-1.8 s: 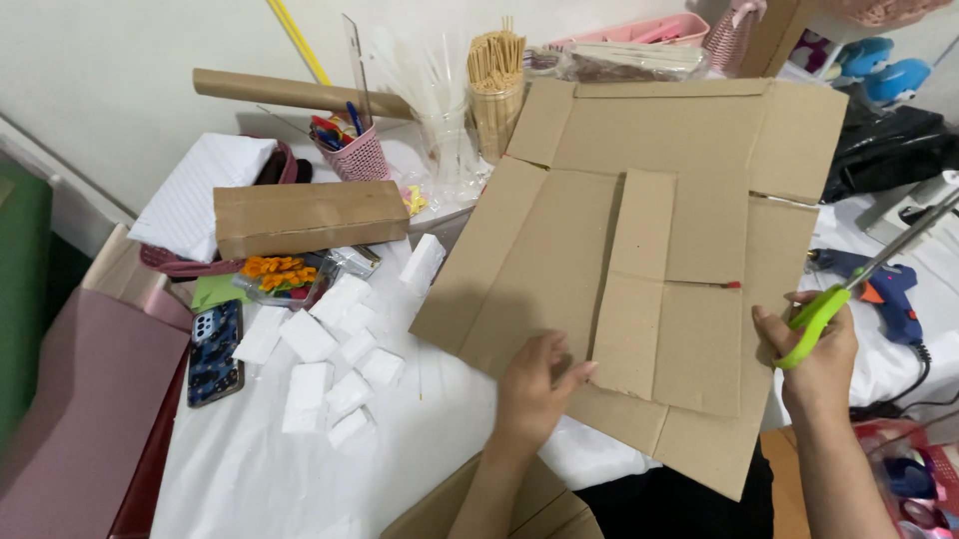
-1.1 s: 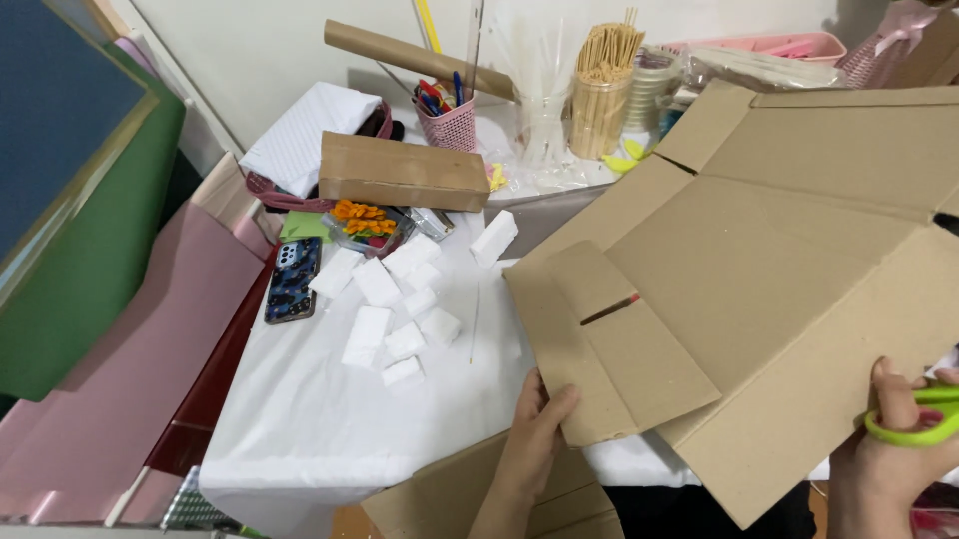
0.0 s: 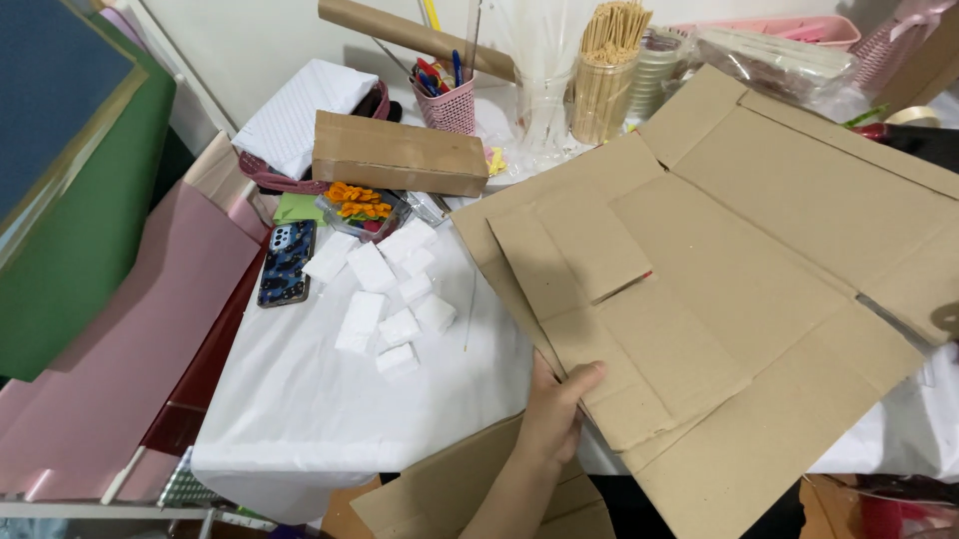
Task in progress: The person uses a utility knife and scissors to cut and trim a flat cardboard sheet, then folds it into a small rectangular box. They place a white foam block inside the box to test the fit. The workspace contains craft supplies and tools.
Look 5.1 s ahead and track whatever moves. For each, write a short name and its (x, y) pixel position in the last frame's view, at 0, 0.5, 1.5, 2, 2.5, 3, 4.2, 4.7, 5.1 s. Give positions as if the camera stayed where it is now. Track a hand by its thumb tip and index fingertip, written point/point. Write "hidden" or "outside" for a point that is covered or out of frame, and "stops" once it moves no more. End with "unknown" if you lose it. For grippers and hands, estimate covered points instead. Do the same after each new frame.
large flattened cardboard box: (734, 284) (697, 324) (62, 480) outside outside outside hidden hidden hidden
small cardboard offcut: (607, 317) (614, 314) outside outside outside outside hidden hidden hidden
green-handled scissors: hidden hidden (347, 324) (379, 433) (415, 409) (458, 412) (742, 303) (780, 321) (780, 321)
creased cardboard sheet with red-edged flap: (465, 491) (465, 491) (465, 491) (465, 491) (465, 491) (465, 491) hidden (693, 296) (618, 346)
left hand: (601, 366)/(575, 329) (580, 343)/(581, 316) outside outside outside outside unknown

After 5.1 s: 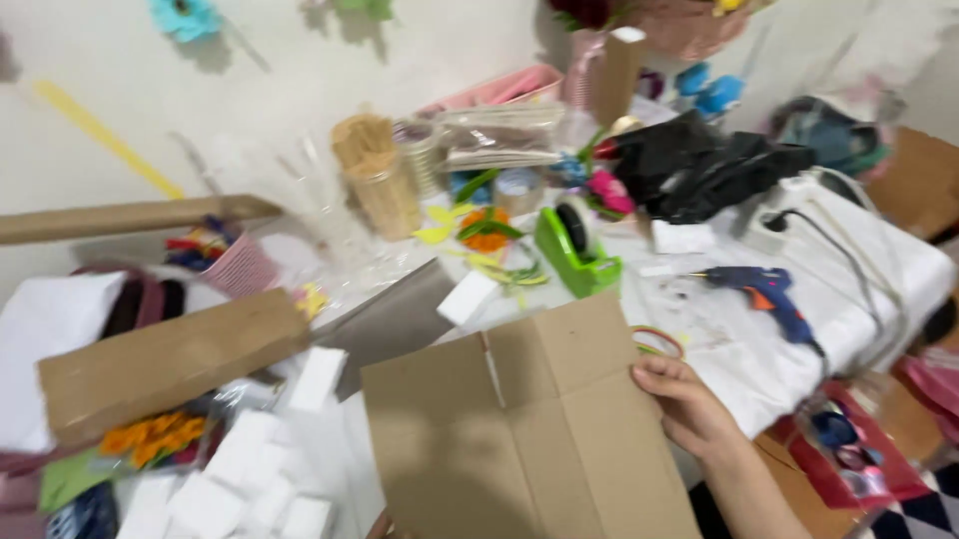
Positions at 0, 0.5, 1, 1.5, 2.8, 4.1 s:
creased cardboard sheet with red-edged flap: (524, 434) (552, 450) (534, 467) (487, 493) outside outside
blue utility knife: (639, 413) (639, 413) (639, 413) (624, 424) (595, 416) (578, 395)
right hand: (637, 380)/(622, 370) (640, 392)/(629, 397) (600, 378)/(600, 369) (614, 434)/(600, 390) (562, 492)/(558, 490) (578, 418)/(576, 383)

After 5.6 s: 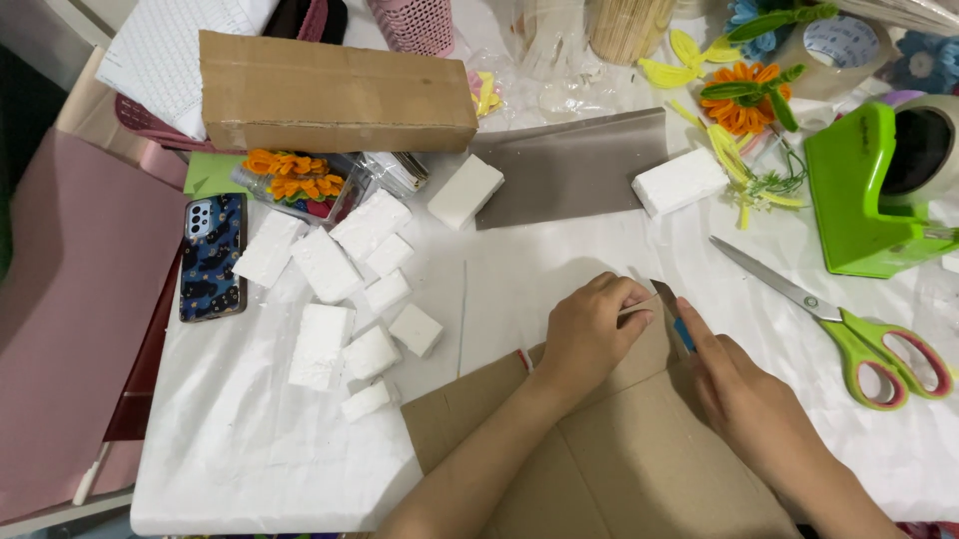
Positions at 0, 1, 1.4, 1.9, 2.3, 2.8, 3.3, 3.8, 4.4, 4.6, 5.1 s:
creased cardboard sheet with red-edged flap: (607, 457) (614, 461) (618, 455) (616, 455) (611, 463) (601, 470) (605, 477) (604, 483) (620, 524) outside outside
blue utility knife: (683, 329) (664, 316) (694, 366) (709, 397) (710, 394) (740, 453) (780, 522) outside (731, 333) (718, 334) (758, 359)
left hand: (647, 315)/(641, 307) (645, 313)/(643, 307) (642, 312)/(643, 300) (637, 310)/(637, 302) (633, 309)/(637, 300) (632, 310)/(636, 303) (634, 310)/(639, 303) (643, 314)/(643, 310) (666, 373)/(665, 357) (666, 405)/(666, 389) (691, 447)/(694, 432)
right hand: (699, 380)/(684, 304) (682, 374)/(671, 306) (710, 421)/(697, 347) (731, 457)/(710, 379) (763, 469)/(717, 396) outside/(758, 462) outside/(804, 533) outside (724, 356)/(748, 316) (720, 351)/(729, 311) (723, 472)/(720, 443)

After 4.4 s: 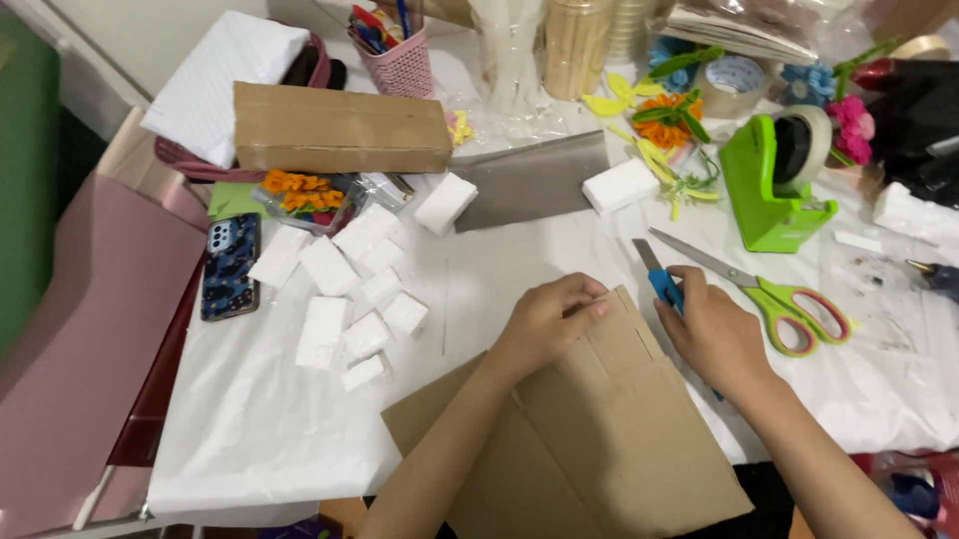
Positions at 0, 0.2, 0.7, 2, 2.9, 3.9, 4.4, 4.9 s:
creased cardboard sheet with red-edged flap: (577, 434) (574, 438) (595, 445) (602, 435) (558, 413) (554, 408) (545, 403) (548, 401)
blue utility knife: (667, 290) (657, 293) (689, 307) stops
thin cardboard strip: hidden hidden hidden (656, 350) (662, 365) hidden hidden (832, 251)
left hand: (603, 305)/(605, 298) (601, 323)/(603, 316) (618, 346)/(624, 343) (597, 334)/(602, 332) (563, 276)/(573, 276) (568, 264)/(568, 272) (558, 253)/(556, 260) (587, 254)/(563, 254)
right hand: (664, 311)/(681, 277) (660, 307)/(665, 275) (652, 378)/(647, 354) (686, 367)/(709, 321) (730, 406)/(694, 384) unknown

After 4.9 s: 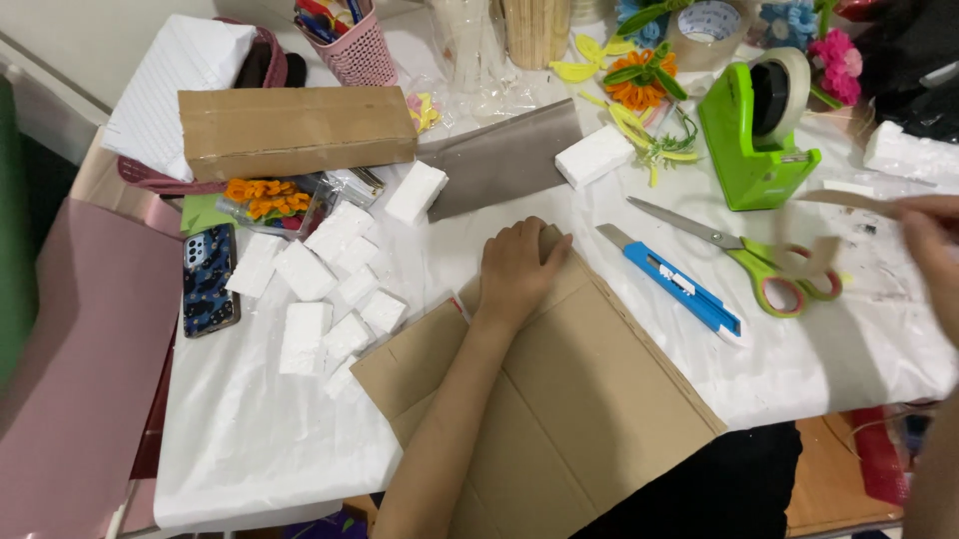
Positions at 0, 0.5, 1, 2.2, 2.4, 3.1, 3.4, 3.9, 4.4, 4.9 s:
creased cardboard sheet with red-edged flap: (539, 397) (536, 392) (523, 448) (544, 451) (534, 452) (581, 399) (618, 433) (603, 493) outside (637, 527)
thin cardboard strip: (832, 210) (696, 213) stops
left hand: (567, 240)/(543, 241) (547, 237)/(530, 249) (486, 303)/(490, 282) (557, 334)/(510, 328) (545, 316)/(488, 336) (430, 455)/(360, 422) (528, 493)/(438, 409) (543, 479)/(465, 398) outside/(579, 441) outside/(553, 421)
right hand: (908, 217)/(893, 204) (646, 369)/(649, 321) (605, 413)/(603, 359) (618, 387)/(638, 384) (650, 387)/(677, 416) (700, 340)/(692, 325) (757, 361)/(732, 345) (786, 430)/(823, 380) (604, 482)/(630, 449) (766, 460)/(745, 352)

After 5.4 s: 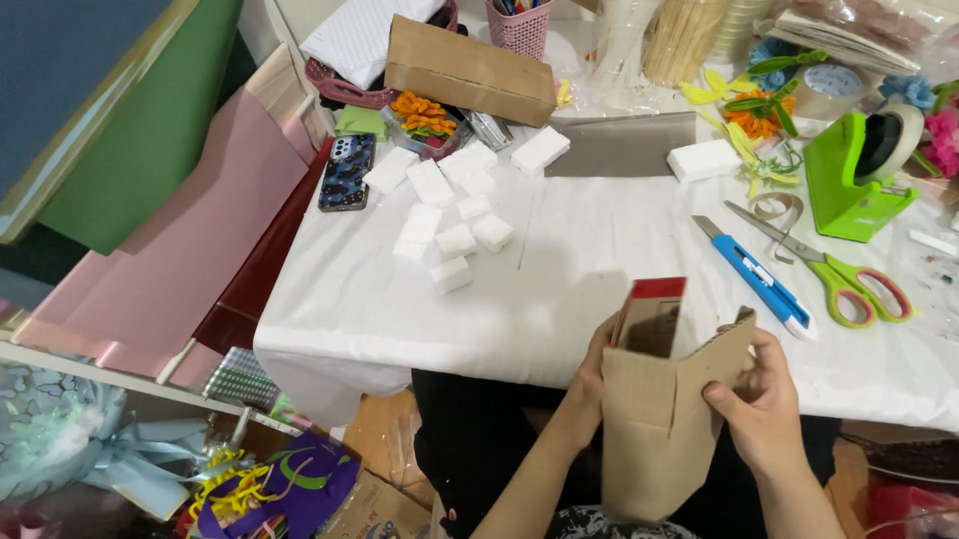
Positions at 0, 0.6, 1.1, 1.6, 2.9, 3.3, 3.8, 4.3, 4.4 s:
creased cardboard sheet with red-edged flap: (667, 412) (703, 436) (708, 462) (712, 469) (672, 442) (510, 406) (570, 418) (575, 431) (573, 428)
white foam block: (703, 160) (703, 160) (703, 160) (703, 160) (703, 160) (703, 160) (684, 178) (673, 259) (666, 285)
left hand: (609, 384)/(626, 306) (699, 521)/(653, 360) (709, 538)/(663, 384) outside/(662, 403) (657, 522)/(605, 373) (491, 458)/(489, 401) (577, 484)/(552, 383) (571, 499)/(564, 378) (569, 503)/(559, 369)

